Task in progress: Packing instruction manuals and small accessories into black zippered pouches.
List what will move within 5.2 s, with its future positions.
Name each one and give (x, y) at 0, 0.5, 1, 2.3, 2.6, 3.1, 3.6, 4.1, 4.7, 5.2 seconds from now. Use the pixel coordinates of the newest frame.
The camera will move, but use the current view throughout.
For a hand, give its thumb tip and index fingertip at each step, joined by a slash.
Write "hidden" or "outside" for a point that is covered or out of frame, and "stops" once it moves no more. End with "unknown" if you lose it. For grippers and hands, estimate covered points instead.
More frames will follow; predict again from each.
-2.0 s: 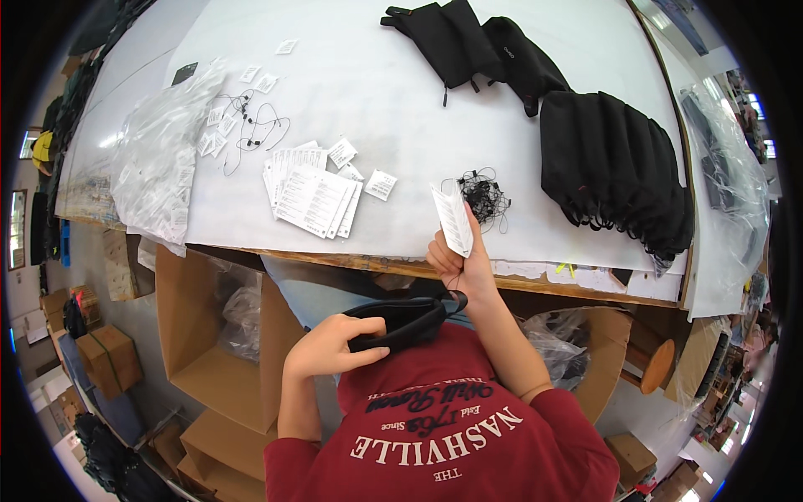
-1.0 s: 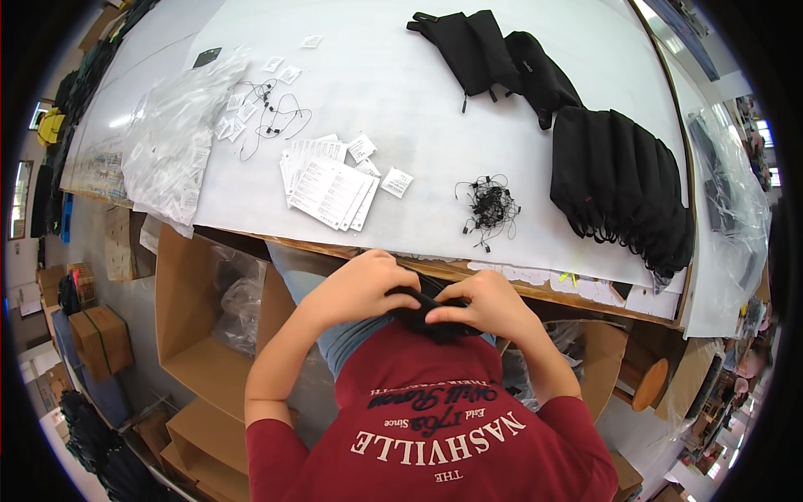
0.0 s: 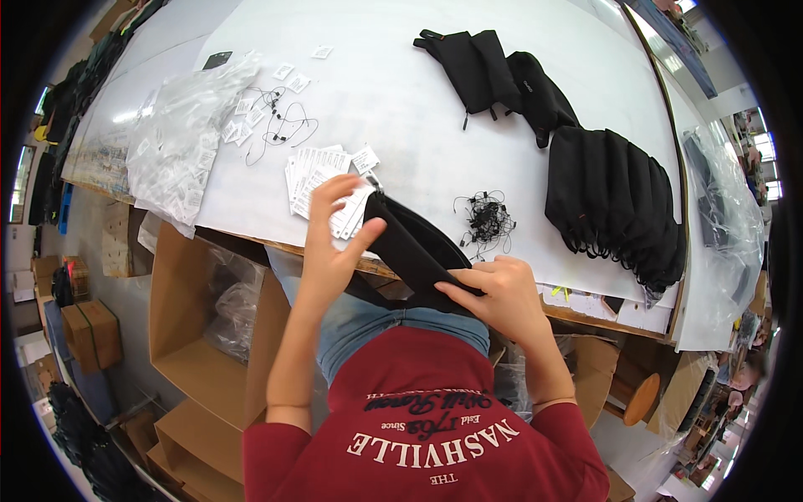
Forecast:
black zippered pouch: (418, 254) (397, 223) (457, 274) (380, 234) (384, 228) (427, 265) (448, 298) (697, 232) (679, 261) (682, 254)
left hand: (383, 226)/(359, 192) (402, 239)/(399, 225) (455, 281)/(456, 253) (373, 237)/(386, 226) (365, 230)/(372, 215) (375, 270)/(349, 225) (381, 308)/(386, 276) (352, 253)/(374, 261) (355, 246)/(377, 259) (299, 211)/(280, 194)
right hand: (444, 289)/(456, 282) (448, 267)/(448, 255) (513, 228)/(509, 205) (411, 313)/(417, 305) (431, 290)/(444, 253) (459, 293)/(465, 252) (470, 303)/(459, 274) (684, 246)/(691, 246) (676, 231)/(664, 216) (573, 236)/(577, 230)

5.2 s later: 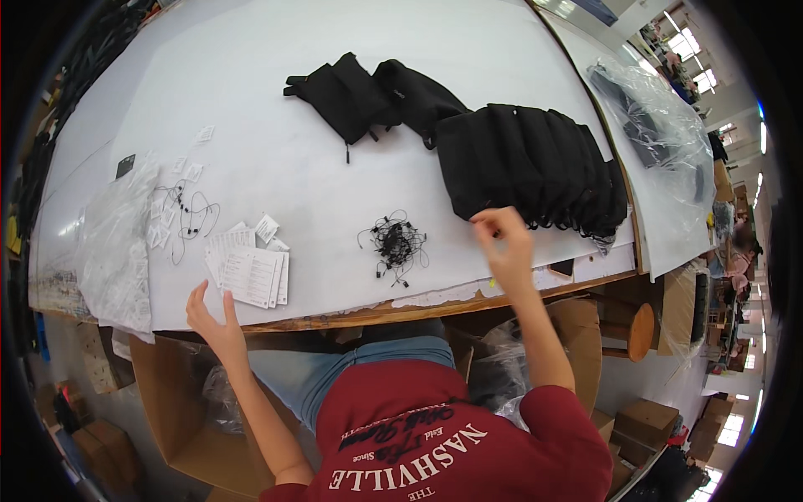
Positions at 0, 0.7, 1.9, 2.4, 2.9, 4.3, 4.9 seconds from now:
black zippered pouch: (335, 103) (335, 103) (335, 103) (335, 103) (335, 103) (335, 103) (320, 96)
black zippered pouch: (364, 88) (364, 88) (364, 88) (364, 88) (364, 88) (364, 88) (348, 93)
folded instruction tag: (248, 275) (252, 274) (315, 310) (314, 321) (318, 326) (392, 292) (375, 291)
black tag string: hidden (365, 231) (394, 206) (336, 299) (336, 309) (403, 261) (375, 258)
left hand: (228, 296)/(208, 285) (242, 278)/(223, 272) (340, 322)/(303, 288) (328, 315)/(320, 309) (328, 312)/(319, 305) (362, 165)/(333, 164) (347, 113)/(302, 104)
right hand: (487, 224)/(487, 216) (378, 233)/(380, 229) (397, 215)/(398, 216) (345, 301)/(346, 297) (341, 307)/(343, 299) (393, 257)/(394, 267) (384, 259)/(387, 268)

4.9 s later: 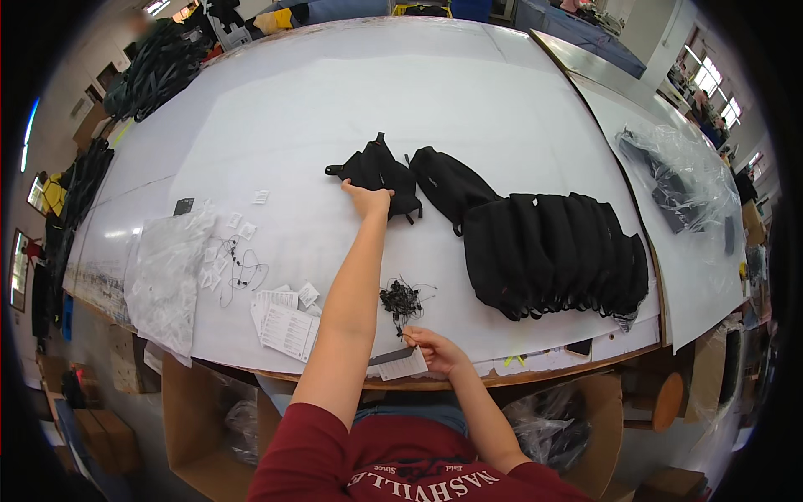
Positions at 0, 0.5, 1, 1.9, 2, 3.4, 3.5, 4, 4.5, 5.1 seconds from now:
black zippered pouch: (366, 176) (331, 225) (330, 277) (331, 312) (331, 313) (319, 331) (319, 331) (323, 329) (320, 333) (340, 324)
black zippered pouch: (391, 176) (354, 216) (372, 301) (368, 295) stops
folded instruction tag: (399, 361) (402, 362) (401, 377) hidden hidden (355, 371) (355, 372) hidden hidden hidden
black tag string: (403, 333) (408, 336) (414, 357) hidden hidden (356, 377) (356, 377) (359, 378) (353, 384) hidden
left hand: (390, 194)/(350, 182) (329, 243)/(334, 216) (360, 323)/(374, 308) (350, 361)/(353, 350) (350, 362)/(352, 351) (355, 385)/(350, 385) (356, 386)/(350, 386) (360, 388)/(354, 388) (354, 393)/(349, 392) (387, 426)/(384, 421)
right hand: (410, 334)/(413, 342) (416, 334)/(419, 342) (422, 358)/(423, 365) (357, 366)/(354, 358) (356, 367)/(355, 359) (366, 367)/(361, 360) (365, 369)/(360, 362) (361, 379)/(362, 366) (355, 380)/(355, 366) (353, 362)/(354, 341)

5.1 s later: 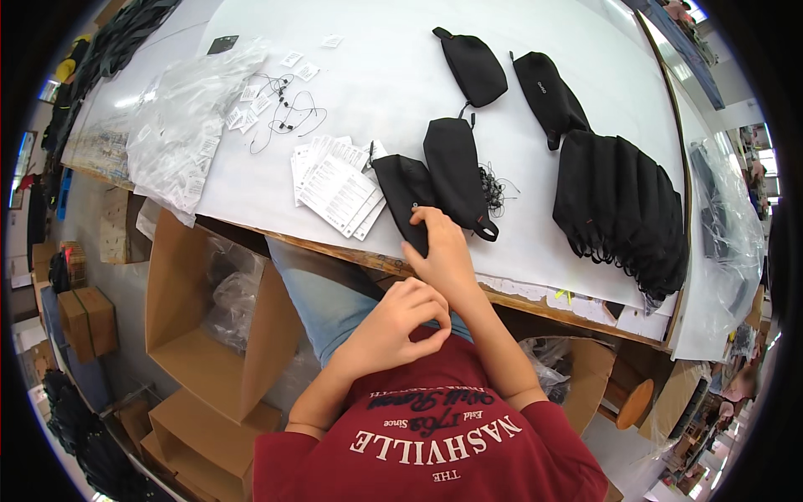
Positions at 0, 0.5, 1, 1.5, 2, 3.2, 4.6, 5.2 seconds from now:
black zippered pouch: (405, 196) (412, 241) (401, 257) (419, 237) (404, 317) (423, 332) (429, 302) (433, 251)
folded instruction tag: hidden (432, 306) (436, 310) (454, 309) (562, 244) (472, 233) hidden hidden
small white sachet: (375, 151) (375, 151) (375, 151) (375, 151) (375, 151) (375, 151) (368, 146) (435, 246)
left hand: (440, 331)/(441, 325) (391, 265)/(404, 246) (385, 279)/(395, 266) (408, 275)/(393, 265) (395, 318)/(379, 311) (411, 342)/(405, 329) (375, 147)/(365, 139) (424, 239)/(426, 200)
right hand: (406, 245)/(416, 220) (445, 264)/(447, 254) (452, 274)/(444, 245) (437, 276)/(443, 239) (548, 235)/(533, 227) (477, 245)/(468, 260) (457, 330)/(470, 318) (462, 289)/(487, 290)

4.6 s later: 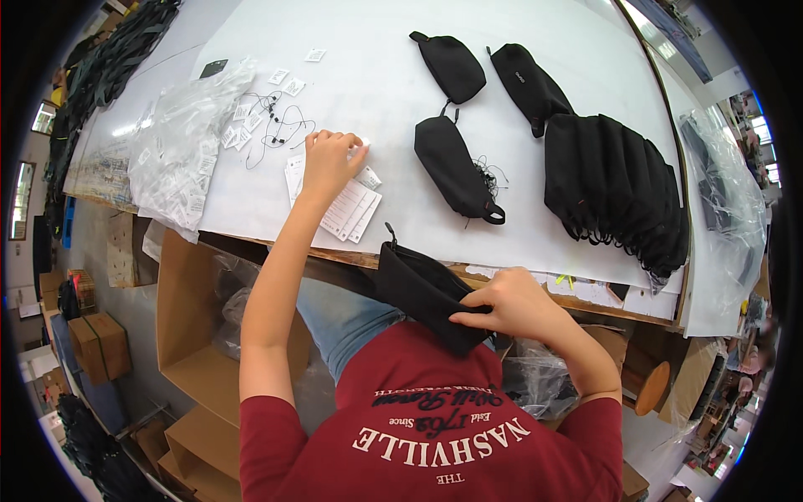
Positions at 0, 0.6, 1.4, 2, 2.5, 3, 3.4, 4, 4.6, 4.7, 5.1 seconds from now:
black zippered pouch: (429, 296) (427, 244) (395, 245) (421, 268) (376, 224) (406, 227) (426, 257) (704, 200) (684, 208) (679, 217) (687, 247)
small white sachet: (359, 151) (427, 238) hidden hidden hidden hidden hidden hidden hidden hidden hidden
left hand: (366, 151)/(357, 145) (416, 232)/(415, 194) (392, 251)/(387, 220) (424, 265)/(423, 235) (367, 214)/(382, 205) (374, 226)/(382, 207) (376, 253)/(362, 211) (377, 244)/(393, 243) (394, 261)/(407, 259) (397, 263)/(410, 261) (390, 264)/(403, 262)
right hand: (458, 321)/(471, 309) (459, 279)/(484, 278) (442, 248)/(425, 248) (456, 228)/(468, 219) (415, 312)/(416, 300) (445, 277)/(415, 236) (471, 282)/(472, 239) (702, 230)/(702, 227) (681, 222)/(678, 214) (672, 217)/(672, 210) (658, 227)/(663, 229)

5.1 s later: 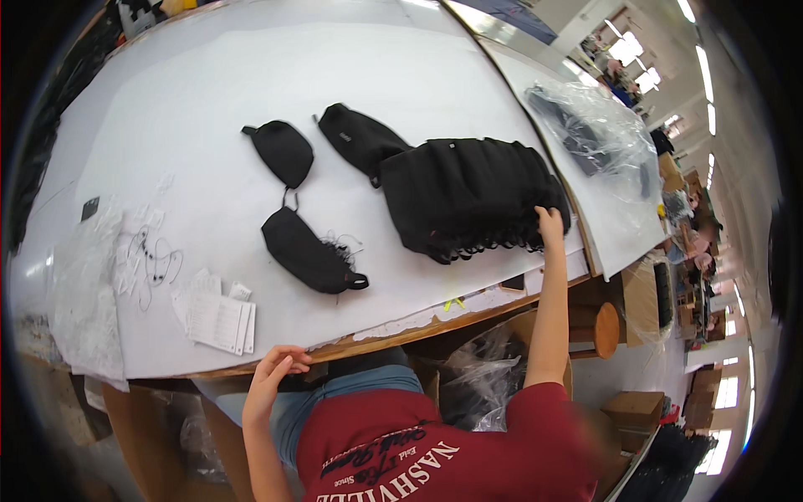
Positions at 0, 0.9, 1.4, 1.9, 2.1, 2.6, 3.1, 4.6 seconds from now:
black zippered pouch: (305, 251) (305, 251) (305, 251) (305, 251) (305, 251) (305, 251) (305, 251) (289, 259)
folded instruction tag: (217, 321) (219, 324) (237, 338) (277, 351) (277, 355) (281, 351) (295, 363) (392, 297)
black tag string: hidden (361, 226) (368, 206) (377, 171) (362, 209) (324, 324) (290, 339) (402, 288)
left hand: (287, 364)/(297, 357) (214, 333)/(192, 331) (226, 343)/(222, 343) (293, 360)/(262, 339) (309, 362)/(261, 334) (300, 353)/(277, 334) (303, 354)/(295, 343) (346, 300)/(344, 290)
right hand: (523, 201)/(530, 199) (370, 215)/(372, 215) (382, 172)/(381, 158) (383, 170)/(377, 153) (386, 184)/(381, 158) (333, 322)/(317, 297) (311, 343)/(299, 326) (404, 300)/(404, 301)

